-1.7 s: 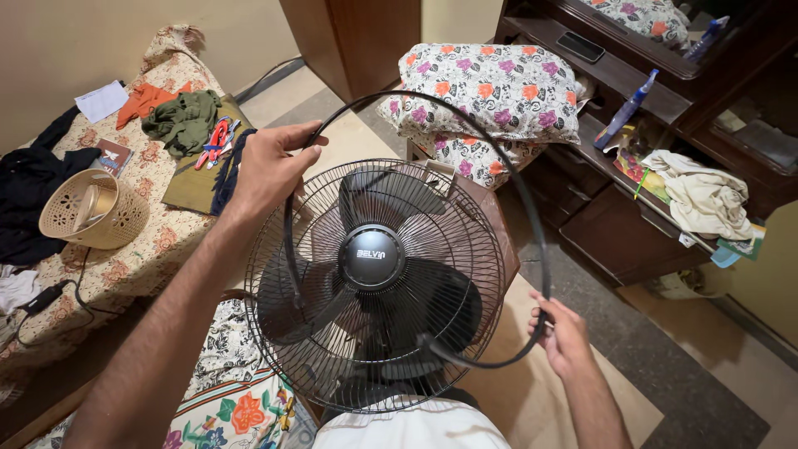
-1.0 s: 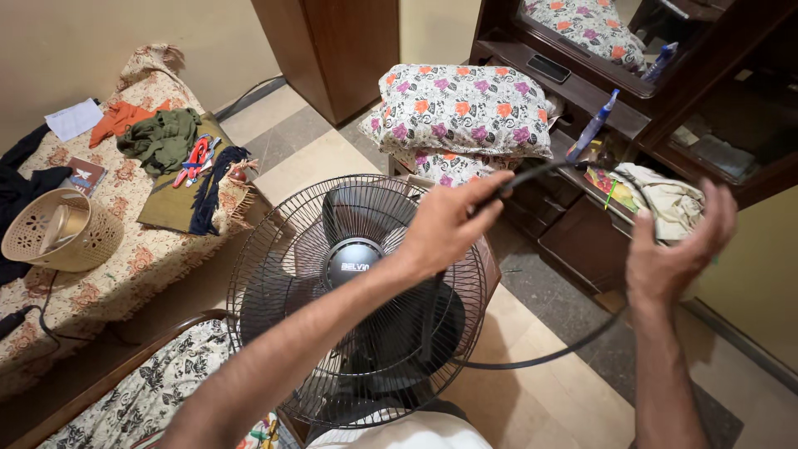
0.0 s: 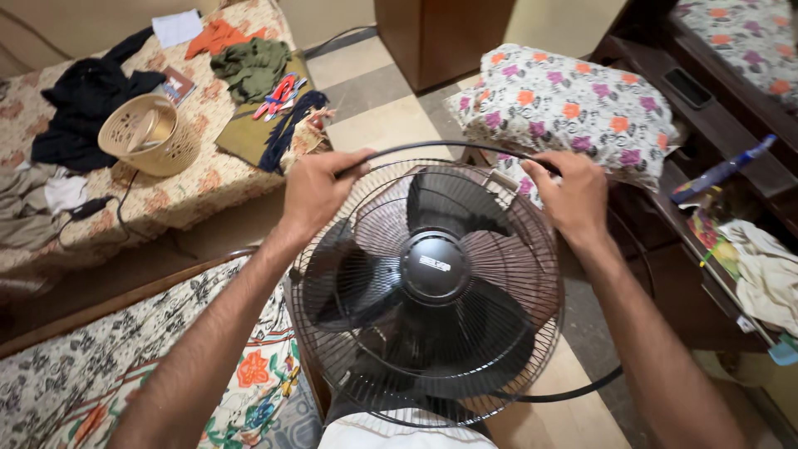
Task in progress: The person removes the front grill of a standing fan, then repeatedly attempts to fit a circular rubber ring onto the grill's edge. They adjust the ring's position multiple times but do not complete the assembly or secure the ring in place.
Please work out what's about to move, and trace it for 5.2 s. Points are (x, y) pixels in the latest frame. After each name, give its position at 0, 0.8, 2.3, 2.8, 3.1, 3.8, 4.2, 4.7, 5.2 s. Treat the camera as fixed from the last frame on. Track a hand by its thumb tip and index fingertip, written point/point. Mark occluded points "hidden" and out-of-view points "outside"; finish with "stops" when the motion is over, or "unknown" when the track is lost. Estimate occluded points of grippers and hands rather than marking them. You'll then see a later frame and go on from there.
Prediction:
black rubber fan ring: (449, 143) (435, 147) (418, 174) (418, 173) stops
left hand: (367, 168)/(370, 150) (359, 196)/(339, 195) (349, 259)/(315, 239) (347, 254)/(311, 235) (348, 254)/(311, 233) (348, 255)/(311, 236) (346, 250)/(310, 233) stops
right hand: (528, 165)/(537, 157) (538, 164)/(546, 163) (528, 226)/(547, 232) (526, 231)/(544, 230) (526, 229)/(545, 227) (525, 227)/(545, 228) (522, 228)/(542, 229) (521, 225)/(542, 226) (525, 220)/(542, 222)

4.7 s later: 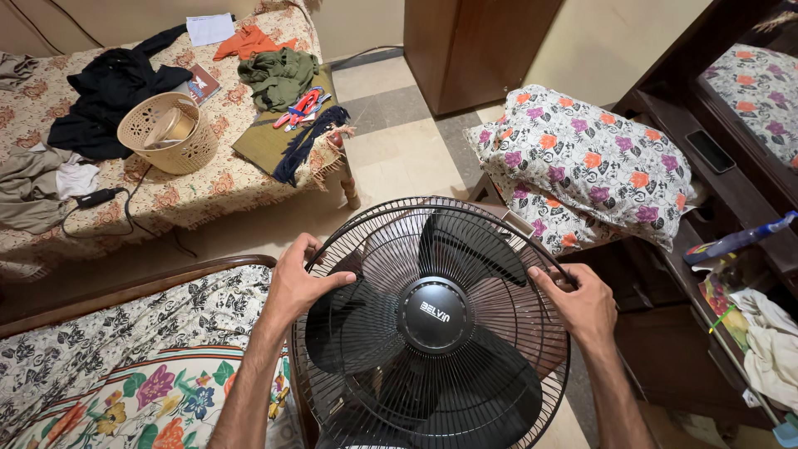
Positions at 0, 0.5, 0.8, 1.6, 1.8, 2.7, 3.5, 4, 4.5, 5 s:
black rubber fan ring: (436, 207) (442, 207) (449, 208) (449, 215) (446, 207) (437, 198) (441, 191) (435, 187) (467, 187) (471, 189)
left hand: (354, 278)/(320, 255) (353, 275)/(322, 254) (346, 265)/(323, 252) (321, 262)/(316, 253) (327, 258)/(324, 252) (326, 253)/(324, 249) (327, 252)/(324, 252) (326, 249)/(325, 250) (349, 252)/(324, 246) (346, 254)/(322, 243)
right hand: (534, 275)/(554, 277) (538, 271)/(554, 274) (557, 265)/(564, 270) (556, 275)/(553, 262) (559, 270)/(559, 263) (545, 262)/(547, 262) (551, 251)/(551, 263) (546, 251)/(548, 264) (539, 248)/(545, 263) (543, 247)/(550, 268)

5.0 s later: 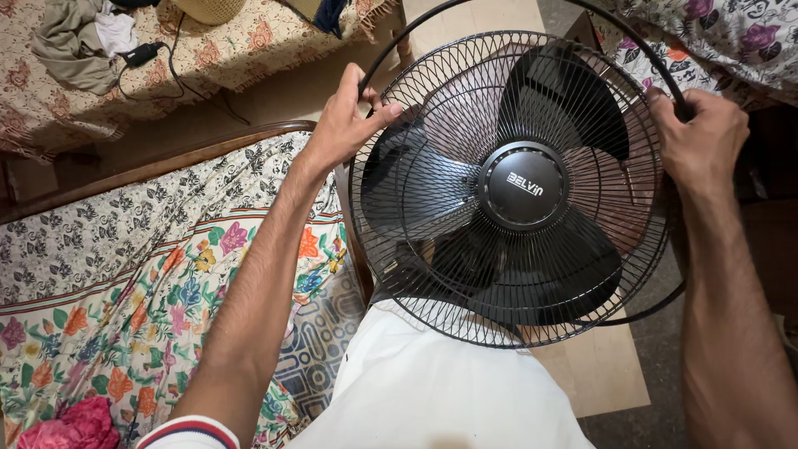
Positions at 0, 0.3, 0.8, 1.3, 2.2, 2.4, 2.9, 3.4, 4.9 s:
black rubber fan ring: (580, 4) outside (599, 4) (584, 1) (545, 17) (564, 59) (574, 161) (572, 155) (607, 154)
left hand: (398, 107)/(368, 93) (394, 101)/(366, 91) (399, 99)/(369, 92) (400, 99)/(370, 90) (378, 99)/(360, 98) (388, 133)/(369, 128) (388, 191)/(383, 171) (389, 195)/(380, 170) (393, 192)/(381, 157)
right hand: (662, 99)/(664, 129) (663, 105)/(658, 128) (670, 98)/(670, 122) (661, 98)/(662, 127) (691, 120)/(700, 111) (720, 172)/(731, 163) (643, 265)/(687, 229) (639, 283)/(684, 223) (685, 249)/(729, 221)

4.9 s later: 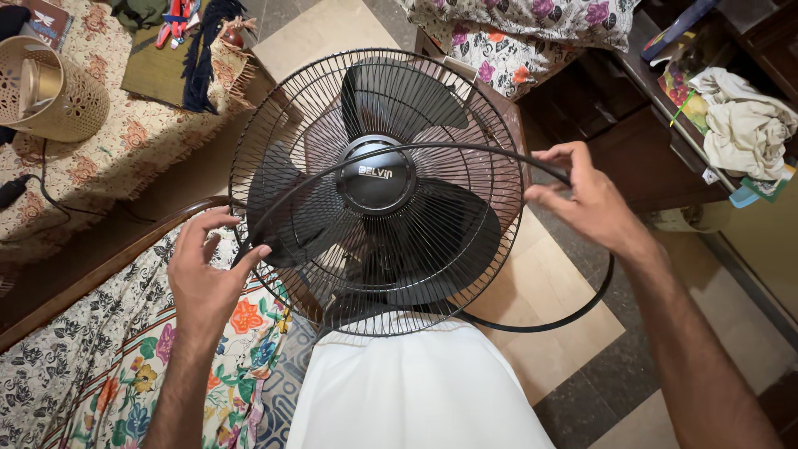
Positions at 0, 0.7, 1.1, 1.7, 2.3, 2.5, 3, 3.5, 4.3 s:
black rubber fan ring: (424, 145) outside (530, 30) (420, 25) (445, 12) (441, 10) (393, 29) (385, 34) (378, 37)
left hand: (266, 248)/(237, 223) (353, 121)/(362, 63) (413, 111)/(427, 51) (287, 48)/(292, 81) (183, 51)/(184, 49) (180, 70)/(178, 69) (177, 122)/(182, 117) (191, 152)/(192, 145) (218, 174)/(219, 160)
right hand: (529, 193)/(550, 157) (677, 47)/(699, 23) (590, 32)/(590, 17) (534, 42)/(525, 26) (662, 88)/(653, 58) (652, 82)/(645, 66) (595, 93)/(590, 91) (576, 114)/(568, 112) (545, 158)/(544, 146)

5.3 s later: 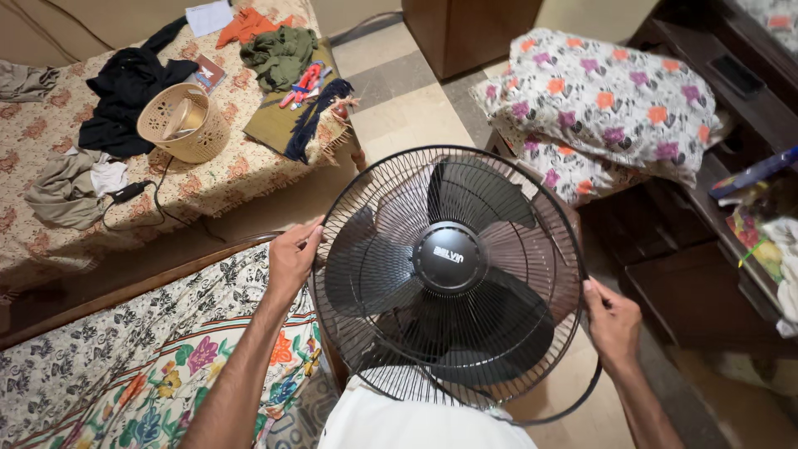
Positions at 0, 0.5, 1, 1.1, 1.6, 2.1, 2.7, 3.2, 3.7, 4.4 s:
black rubber fan ring: (461, 147) (475, 147) (486, 152) (485, 150) (485, 155) (486, 155) (491, 160) (487, 163) (483, 166) (479, 168)
black fan with wire grill: (448, 259) (435, 255) (434, 256) (433, 255) (431, 257) (431, 253) (434, 254) (435, 257) (434, 256) (440, 257)
right hand: (586, 281)/(589, 271) (582, 296)/(570, 289) (575, 309)/(561, 307) (573, 313)/(557, 309) (565, 338)/(542, 334) (532, 373)/(528, 350) (531, 370)/(530, 345) (499, 399)/(526, 363) (487, 401)/(522, 363) (489, 402)/(521, 365)

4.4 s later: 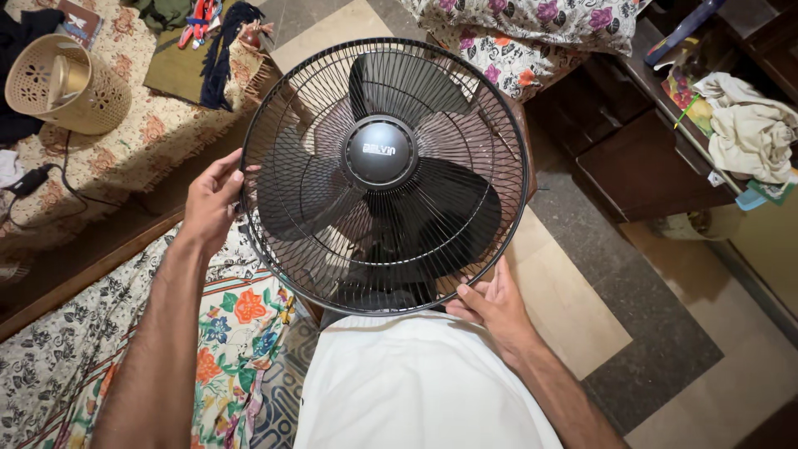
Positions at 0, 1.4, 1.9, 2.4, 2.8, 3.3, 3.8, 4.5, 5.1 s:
black rubber fan ring: (399, 41) (365, 251) (374, 244) (367, 230) (357, 219) (349, 222) (350, 188) (332, 184) (389, 229)
black fan with wire grill: (380, 156) (379, 160) (382, 159) (377, 151) (373, 148) (368, 146) (372, 112) (362, 105) (373, 114)
left hand: (240, 173)/(244, 152) (256, 144)/(260, 127) (259, 143)/(263, 131) (263, 138)/(263, 123) (264, 136)/(267, 121) (265, 137)/(264, 119) (275, 125)/(282, 103) (274, 103)/(275, 101) (277, 108)/(275, 98)
right hand: (460, 286)/(486, 246) (454, 232)/(437, 248) (457, 217)/(442, 237) (429, 215)/(413, 236) (437, 210)/(418, 229) (413, 215)/(392, 237) (402, 187)/(386, 207) (385, 188)/(366, 201) (441, 218)/(422, 229)

